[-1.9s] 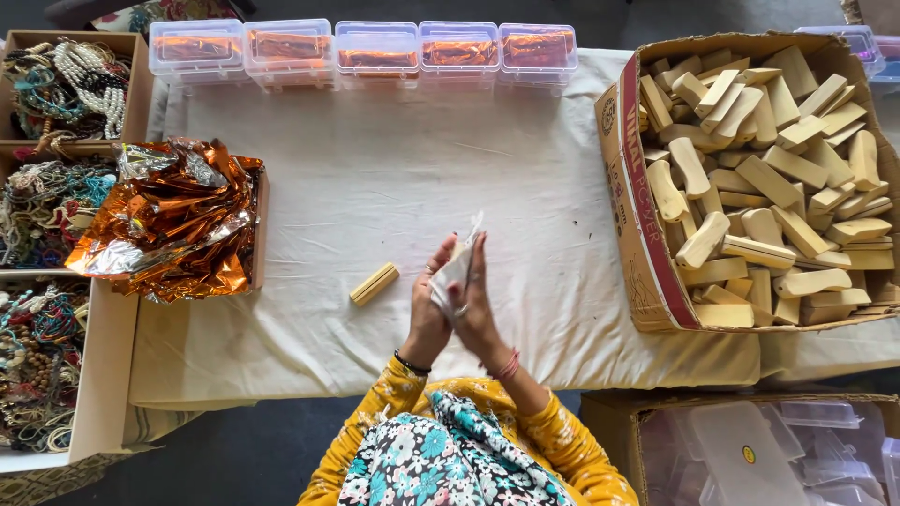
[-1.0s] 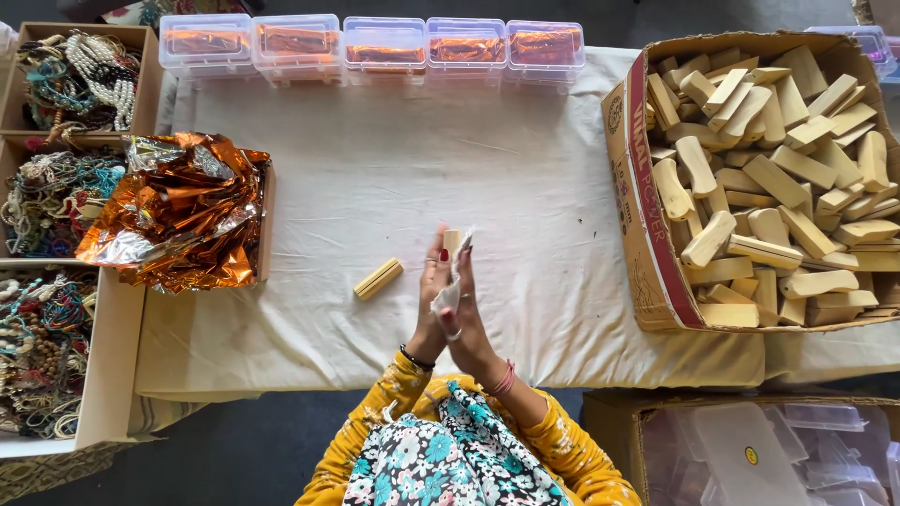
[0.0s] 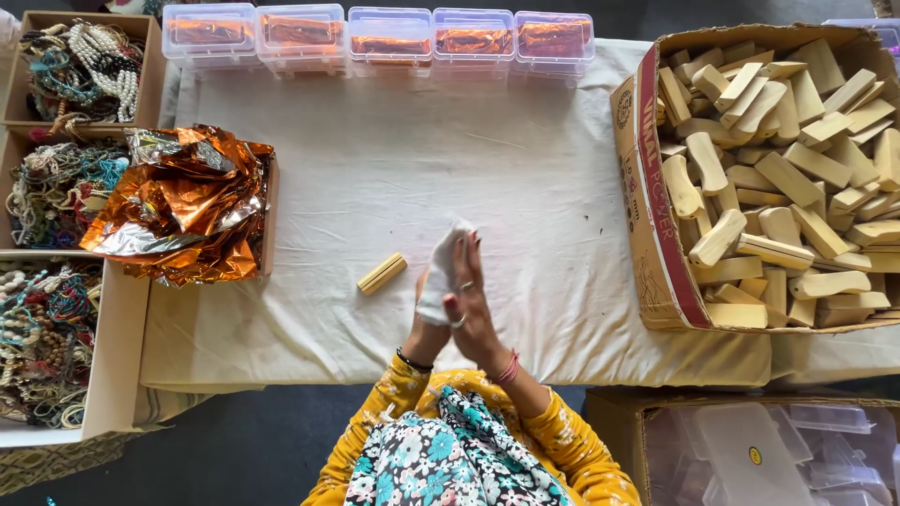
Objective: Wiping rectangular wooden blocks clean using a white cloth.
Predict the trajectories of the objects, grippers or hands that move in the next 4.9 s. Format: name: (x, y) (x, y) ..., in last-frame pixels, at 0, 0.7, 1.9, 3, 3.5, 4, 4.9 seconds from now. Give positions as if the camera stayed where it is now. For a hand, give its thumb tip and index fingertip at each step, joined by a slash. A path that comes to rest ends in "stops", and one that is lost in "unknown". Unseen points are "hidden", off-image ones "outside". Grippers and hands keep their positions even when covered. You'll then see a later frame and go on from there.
white cloth: (442, 274) (439, 271) (453, 246) (469, 253) (455, 263) (455, 248) (489, 251)
left hand: (457, 269)/(460, 242) (424, 251)/(450, 238) (445, 264)/(459, 241) (465, 266)/(470, 246) (449, 260)/(468, 240) (448, 258)/(468, 239) (481, 268)/(481, 251)
right hand: (451, 296)/(462, 239) (438, 314)/(448, 253) (444, 318)/(453, 256) (475, 267)/(490, 228) (459, 295)/(477, 238) (451, 297)/(466, 243) (496, 260)/(506, 235)

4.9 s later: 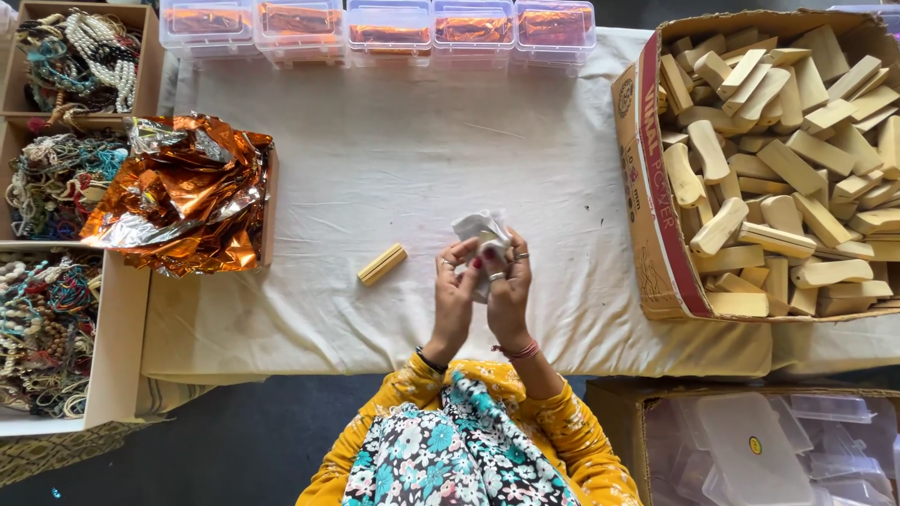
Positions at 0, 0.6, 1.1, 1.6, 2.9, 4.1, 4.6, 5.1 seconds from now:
white cloth: (484, 243) (510, 249) (511, 248) (449, 233) (477, 239) (512, 235) (473, 257) (550, 250)
rectangular wooden block: hidden (497, 260) hidden hidden hidden (498, 268) (462, 244) (557, 223)
left hand: (476, 261)/(476, 243) (480, 267)/(489, 271) (494, 279)/(501, 283) (433, 249)/(471, 234) (450, 257)/(483, 269) (486, 284)/(470, 265) (449, 264)/(416, 239) (414, 270)/(379, 240)
right hand: (491, 252)/(501, 227) (517, 251)/(519, 235) (542, 242)/(522, 243) (456, 273)/(455, 236) (480, 266)/(480, 242) (529, 243)/(521, 234) (459, 269)/(451, 262) (554, 238)/(552, 240)

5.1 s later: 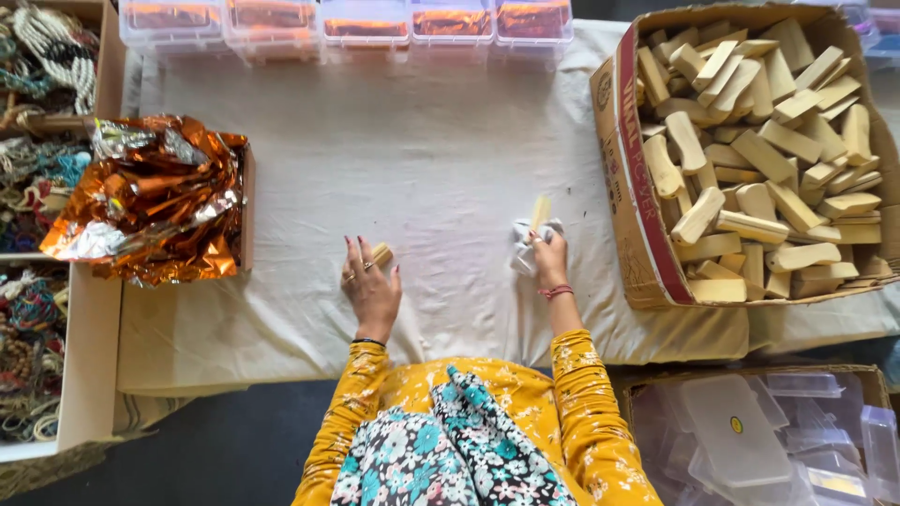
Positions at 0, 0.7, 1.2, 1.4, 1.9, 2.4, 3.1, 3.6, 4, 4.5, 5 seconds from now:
white cloth: (532, 243) (531, 237) (432, 238) (459, 222) (448, 240) (419, 246) (449, 231) (441, 238) (459, 240) (465, 237) (470, 219)
rectangular wooden block: (539, 216) (540, 229) (541, 245) stops
rectangular wooden block: (371, 261) (428, 247) (455, 214) (455, 215) (456, 217) (457, 219) (450, 215) (445, 213) (447, 228) (454, 230) (461, 264)
left hand: (397, 268)/(360, 238) (426, 247)/(418, 227) (431, 248)/(451, 235) (449, 250)/(469, 244) (465, 270)/(457, 231) (438, 238)/(465, 224) (421, 232)/(447, 225) (421, 238)/(455, 229) (438, 240)/(446, 215) (445, 245)/(460, 236) (469, 269)/(453, 229)
right hand: (536, 232)/(533, 234) (530, 250)/(524, 248) (430, 301)/(436, 249) (443, 276)/(451, 226) (443, 308)/(436, 249) (429, 310)/(428, 247) (443, 288)/(443, 256) (436, 295)/(449, 239) (454, 292)/(469, 235) (464, 279)/(478, 217) (471, 275)/(487, 215)

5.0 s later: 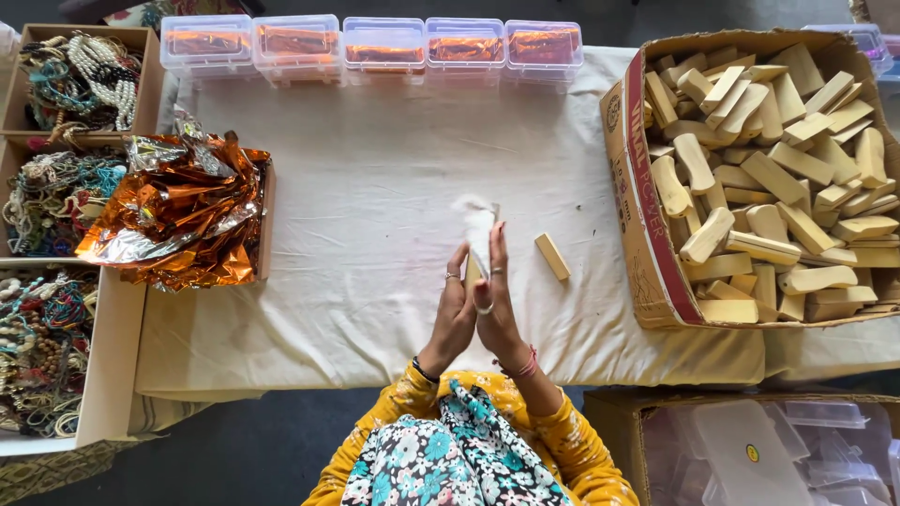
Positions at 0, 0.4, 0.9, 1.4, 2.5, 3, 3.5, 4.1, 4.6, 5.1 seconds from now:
white cloth: (480, 232) (475, 235) (466, 246) (467, 250) (491, 258) (470, 252) (471, 258) (497, 256) (505, 273) (492, 278)
rectangular wooden block: (471, 275) (466, 263) (460, 248) (454, 233) (484, 263) (470, 241) (468, 246) (473, 274) (478, 298) (461, 294)
left hand: (479, 282)/(464, 243) (471, 284)/(467, 261) (455, 259)/(455, 233) (446, 250)/(448, 222) (479, 288)/(483, 263) (464, 265)/(460, 237) (451, 264)/(444, 256) (488, 283)/(485, 295) (465, 289)/(467, 315) (448, 284)/(456, 312)
right hand: (480, 286)/(497, 229) (488, 279)/(496, 226) (475, 307)/(480, 250) (454, 312)/(474, 247) (499, 272)/(494, 250) (477, 267)/(471, 248) (486, 264)/(484, 244) (520, 249)/(504, 241) (521, 254)/(495, 255) (515, 263)/(490, 255)

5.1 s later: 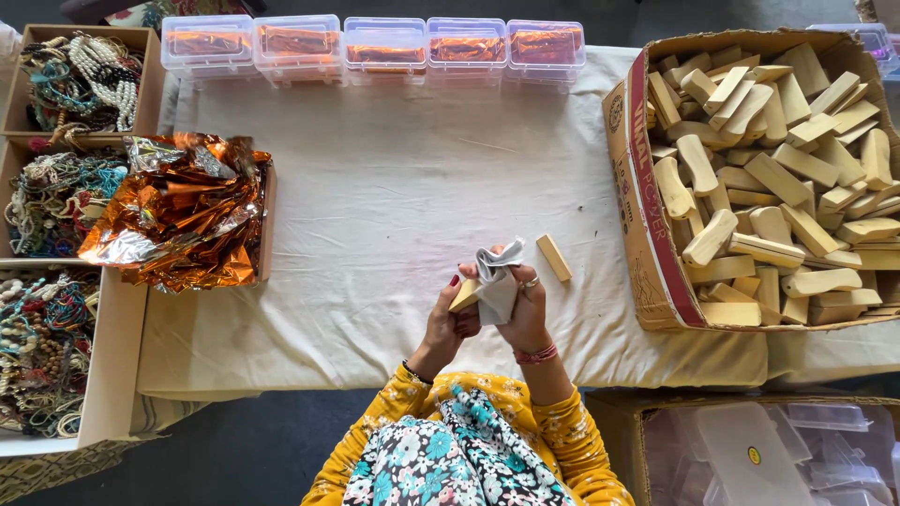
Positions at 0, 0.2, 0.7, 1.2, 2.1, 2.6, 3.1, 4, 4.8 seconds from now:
white cloth: (496, 278) (506, 279) (477, 260) (475, 259) (472, 261) (487, 262) (489, 262) (513, 252) (499, 270)
rectangular wooden block: (465, 294) (473, 297) (466, 289) (455, 250) (468, 279) (475, 295) (473, 295) (494, 298) hidden
left hand: (453, 283)/(460, 312) (460, 285)/(469, 315) (445, 282)/(470, 284) (453, 278)/(465, 287) (466, 290)/(473, 306) (463, 283)/(481, 306) (458, 284)/(479, 308) (500, 308)/(481, 306) (487, 299)/(489, 301)
right hand: (520, 263)/(494, 255) (522, 257)/(494, 261) (499, 271)/(495, 252) (498, 271)/(479, 255) (479, 269)/(475, 247) (503, 257)/(480, 247) (501, 258)/(475, 248) (525, 253)/(501, 252) (520, 260)/(502, 253)

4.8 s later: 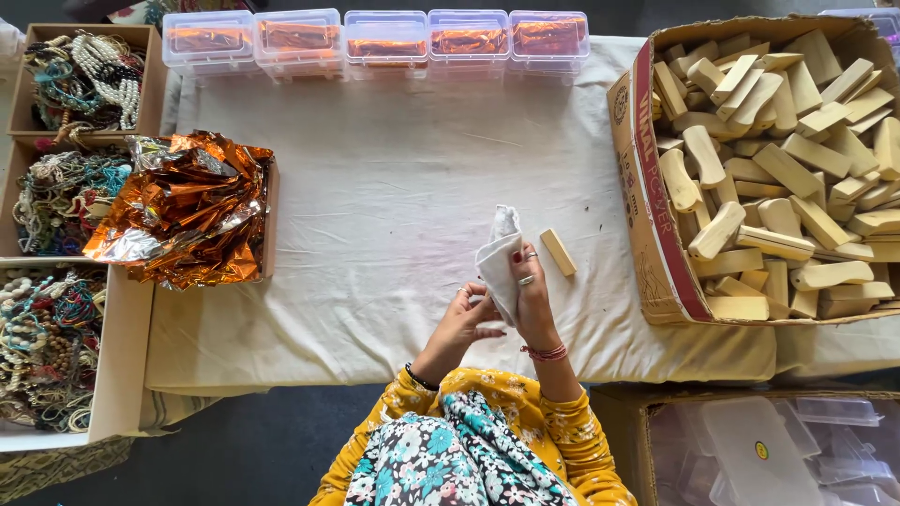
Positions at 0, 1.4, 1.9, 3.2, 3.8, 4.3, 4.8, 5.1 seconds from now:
white cloth: (501, 264) (488, 246) (472, 247) (473, 248) (509, 243) (476, 252) (414, 265) (433, 267)
left hand: (489, 294)/(491, 296) (466, 280)/(482, 298) (467, 270)/(476, 291) (473, 280)/(483, 293) (502, 301)/(509, 270) (439, 258)/(438, 247) (406, 250)/(420, 216) (429, 263)/(447, 240)
right hand: (522, 254)/(504, 247) (499, 254)/(482, 246) (492, 265)/(478, 262) (484, 270)/(485, 245) (531, 252)/(505, 242) (488, 275)/(478, 264) (430, 308)/(437, 255) (439, 297)/(453, 243)

